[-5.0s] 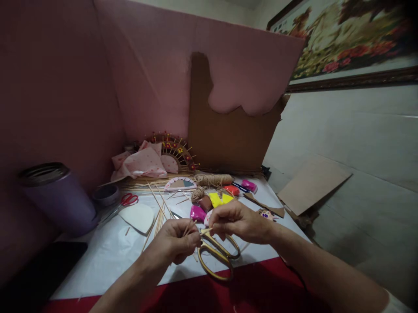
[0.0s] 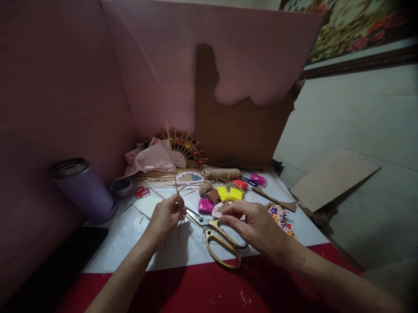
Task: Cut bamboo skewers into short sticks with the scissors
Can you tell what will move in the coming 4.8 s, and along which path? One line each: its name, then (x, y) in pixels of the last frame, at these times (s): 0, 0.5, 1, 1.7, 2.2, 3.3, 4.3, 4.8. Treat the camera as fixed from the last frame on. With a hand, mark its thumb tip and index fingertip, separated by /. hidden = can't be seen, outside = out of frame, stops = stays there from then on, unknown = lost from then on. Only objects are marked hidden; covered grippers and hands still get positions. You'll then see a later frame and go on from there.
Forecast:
gold-handled scissors: (214, 233) (214, 233) (214, 233) (214, 233) (214, 233) (214, 233) (214, 233) (206, 229)
long bamboo skewer: (174, 174) (169, 169) (170, 193) (176, 196) (177, 194) (177, 194) (178, 182) (182, 185)
short bamboo measuring stick: (180, 217) (179, 219) (185, 213) (189, 219) (192, 219) (191, 217) (183, 213) (184, 217)
left hand: (187, 208)/(184, 210) (187, 216)/(185, 216) (192, 207)/(187, 212) (201, 218)/(193, 221) (197, 209)/(195, 217) (197, 208)/(194, 216) (190, 199)/(188, 209) (191, 201)/(190, 212)
right hand: (221, 217)/(221, 221) (222, 222)/(224, 229) (212, 223)/(212, 238) (196, 236)/(197, 251) (201, 231)/(199, 248) (199, 232)/(201, 245) (210, 223)/(212, 236) (229, 245)/(220, 229)

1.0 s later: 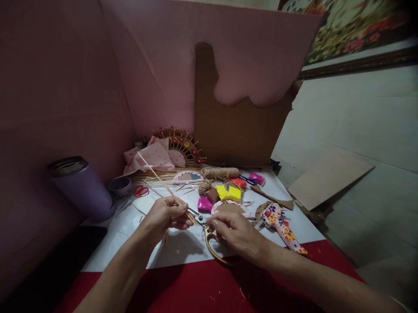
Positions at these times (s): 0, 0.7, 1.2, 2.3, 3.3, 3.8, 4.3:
gold-handled scissors: (208, 230) (208, 230) (208, 230) (208, 230) (208, 230) (208, 227) (245, 223)
long bamboo skewer: (170, 191) (176, 194) (177, 193) (177, 192) (179, 181) (183, 183) (204, 170)
short bamboo measuring stick: (185, 211) (189, 217) (192, 217) (191, 215) (183, 212) (184, 215) (192, 204)
left hand: (192, 205)/(187, 210) (201, 216)/(193, 219) (197, 207)/(195, 216) (197, 207)/(194, 214) (190, 197)/(188, 208) (191, 199)/(191, 210) (195, 201)/(191, 221)
right hand: (212, 221)/(212, 236) (197, 234)/(197, 249) (201, 229)/(199, 246) (200, 229)/(201, 243) (210, 221)/(212, 233) (228, 242)/(219, 227) (245, 248)/(241, 226)

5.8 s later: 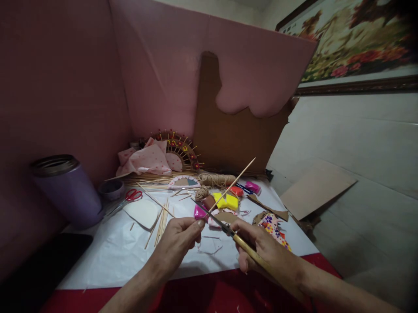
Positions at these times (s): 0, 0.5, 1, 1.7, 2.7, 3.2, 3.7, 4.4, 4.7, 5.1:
gold-handled scissors: (235, 237) (236, 239) (234, 241) (229, 242) (232, 247) (227, 243) (228, 242) (229, 241) (215, 251) (211, 250)
long bamboo skewer: (225, 193) (230, 195) (232, 196) (230, 193) (223, 185) (225, 194) (223, 192) (187, 177) (191, 181) (215, 189)
short bamboo measuring stick: (199, 223) (198, 224) (196, 233) (193, 232) (180, 224) (180, 222) (190, 226) (162, 224) (167, 224) (180, 214)
left hand: (205, 218)/(198, 242) (205, 222)/(200, 239) (196, 222)/(196, 230) (200, 221)/(198, 230) (204, 221)/(193, 237) (197, 222)/(192, 236) (198, 221)/(196, 230) (186, 204)/(180, 213) (188, 206)/(185, 210) (199, 214)/(194, 225)
right hand: (231, 256)/(235, 247) (232, 262)/(234, 247) (227, 265)/(233, 249) (221, 277)/(233, 254) (226, 283)/(235, 256) (220, 286)/(232, 253) (221, 277)/(232, 251) (225, 267)/(229, 249) (229, 262)/(220, 250) (215, 243)/(214, 241)

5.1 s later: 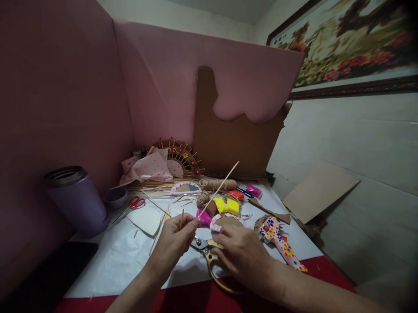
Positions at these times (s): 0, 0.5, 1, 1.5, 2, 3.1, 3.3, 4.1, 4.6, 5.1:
long bamboo skewer: (214, 194) (237, 212) (238, 220) (243, 230) hidden hidden hidden (284, 206) (274, 194) (272, 199)
short bamboo measuring stick: (182, 219) (198, 242) (200, 241) (195, 242) (167, 234) (169, 213) (162, 212) (168, 214) (200, 230) (188, 217)
short bamboo stick piece: hidden hidden hidden (209, 240) (174, 241) (169, 216) (169, 227) hidden hidden hidden
left hand: (200, 219)/(196, 230) (205, 230)/(203, 239) (205, 233)/(203, 241) (211, 237)/(202, 254) (181, 199)/(185, 218) (171, 212)/(168, 228) (166, 203)/(164, 215) (176, 204)/(173, 207) (202, 218)/(200, 226) (192, 220)/(190, 229)
right hand: (217, 247)/(216, 245) (214, 226)/(210, 223) (215, 225)/(217, 231) (218, 234)/(219, 237) (273, 192)/(271, 192) unknown

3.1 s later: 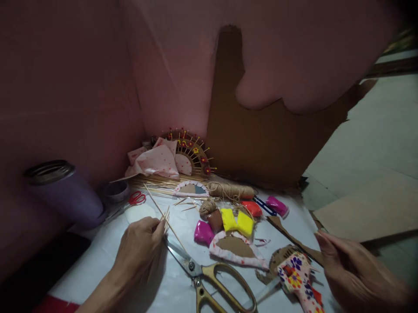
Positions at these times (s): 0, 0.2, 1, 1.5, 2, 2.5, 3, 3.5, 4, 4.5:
long bamboo skewer: hidden hidden (332, 271) (319, 255) (310, 252) (312, 254) (197, 266) (190, 251) (196, 244) (200, 239)
short bamboo measuring stick: (163, 222) (153, 222) (157, 228) (190, 262) (180, 238) (183, 247) (193, 271) (186, 273) (195, 258) (201, 247)
short bamboo stick piece: (161, 228) (158, 242) hidden hidden hidden hidden hidden hidden hidden hidden
left hand: (165, 221)/(160, 240) (158, 213)/(156, 225) (167, 218)/(165, 220) (195, 248)/(191, 256) (184, 242)/(179, 253) (186, 243)/(186, 239) (201, 272)/(203, 275) (194, 267)/(191, 266) unknown

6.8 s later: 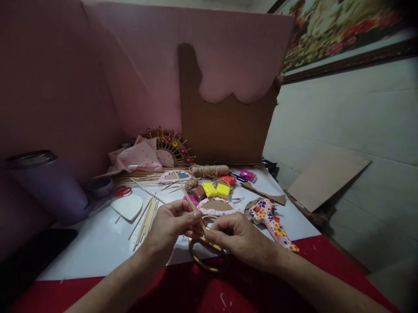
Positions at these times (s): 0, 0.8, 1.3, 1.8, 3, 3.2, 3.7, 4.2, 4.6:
gold-handled scissors: (202, 245) (202, 245) (194, 233) (229, 223) (225, 241) (223, 241) (219, 241) (221, 240) (218, 237)
long bamboo skewer: (193, 209) (192, 218) (171, 204) (168, 232) (166, 250) (166, 251) (165, 252) (167, 247) (170, 245)
short bamboo measuring stick: (197, 217) (195, 225) (174, 217) (166, 243) (157, 263) (156, 265) (155, 266) (158, 263) (159, 261)
left hand: (205, 212)/(199, 218) (192, 204)/(200, 212) (173, 191)/(178, 198) (176, 201)/(180, 215) (187, 227)/(189, 242) (187, 226)/(188, 242) (186, 228)/(187, 243) (189, 225)/(191, 240) (188, 221)/(190, 238)
right hand: (206, 233)/(218, 251) (207, 251)/(211, 263) (211, 241)/(209, 238) (237, 246)/(225, 212) (224, 281)/(227, 246) (218, 273)/(226, 246) (212, 283)/(223, 246) (216, 276)/(224, 245) (215, 269)/(222, 243)

